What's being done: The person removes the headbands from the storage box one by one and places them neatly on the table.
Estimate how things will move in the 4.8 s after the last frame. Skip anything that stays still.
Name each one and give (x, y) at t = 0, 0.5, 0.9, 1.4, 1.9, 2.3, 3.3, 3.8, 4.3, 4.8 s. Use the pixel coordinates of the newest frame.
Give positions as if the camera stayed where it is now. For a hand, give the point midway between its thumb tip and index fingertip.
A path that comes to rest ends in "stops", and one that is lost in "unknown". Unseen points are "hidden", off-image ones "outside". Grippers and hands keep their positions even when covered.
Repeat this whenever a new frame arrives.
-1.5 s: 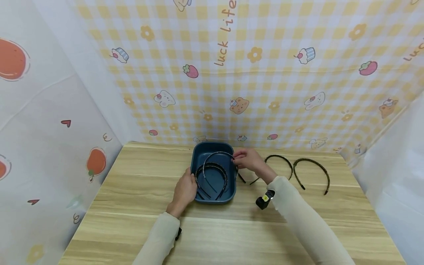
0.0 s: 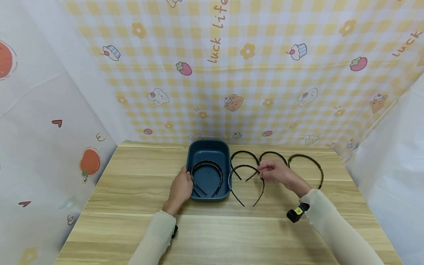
thin black toothed headband: (246, 184) (251, 189) (251, 194) (250, 199) stops
right hand: (258, 173) (262, 179) (262, 185) (261, 189) (260, 191) (260, 191) (252, 176) (226, 163) (212, 156) (209, 156)

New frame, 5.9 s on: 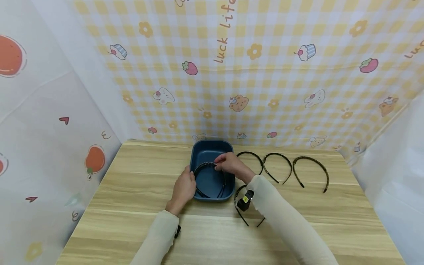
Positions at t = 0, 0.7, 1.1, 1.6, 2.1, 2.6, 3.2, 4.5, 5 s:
dark toothed headband: (211, 180) (211, 180) (213, 178) (215, 176) (223, 176) (232, 177) (241, 179) (265, 191) (275, 197)
right hand: (212, 166) (212, 168) (216, 165) (224, 164) (234, 163) (243, 165) (252, 168) (276, 180) (286, 187)

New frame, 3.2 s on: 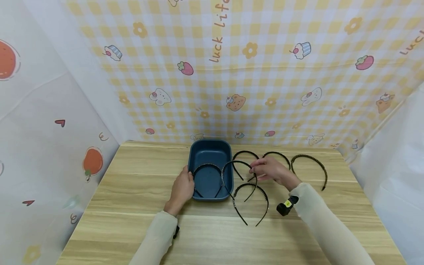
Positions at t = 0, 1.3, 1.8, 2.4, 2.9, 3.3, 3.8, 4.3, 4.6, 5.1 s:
dark toothed headband: (239, 179) (264, 190) (274, 196) (284, 200) (287, 202) stops
right hand: (250, 168) (274, 179) (284, 185) (295, 191) (299, 194) (300, 195) (299, 195) (299, 195) (299, 195) (300, 191)

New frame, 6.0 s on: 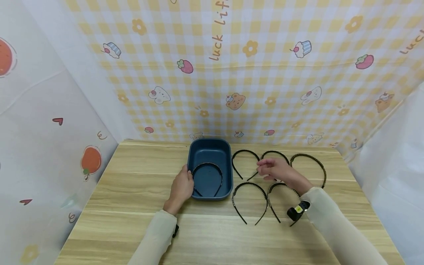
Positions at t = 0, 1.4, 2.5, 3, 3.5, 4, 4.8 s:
black comb-tooth headband: (207, 180) (207, 180) (207, 180) (206, 180) (205, 178) (206, 177) (217, 173)
right hand: (257, 168) (218, 164) (209, 164) (209, 166) (210, 167) (209, 168) (226, 161)

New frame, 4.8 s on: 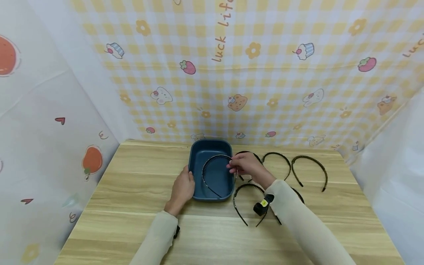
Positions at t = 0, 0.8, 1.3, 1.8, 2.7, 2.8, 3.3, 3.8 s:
black comb-tooth headband: (219, 174) (256, 180) (278, 186) (298, 192) (320, 201) (322, 203) (326, 206) (326, 209)
right hand: (227, 162) (265, 170) (288, 177) (308, 186) (330, 199) (331, 200) (336, 203) (336, 205)

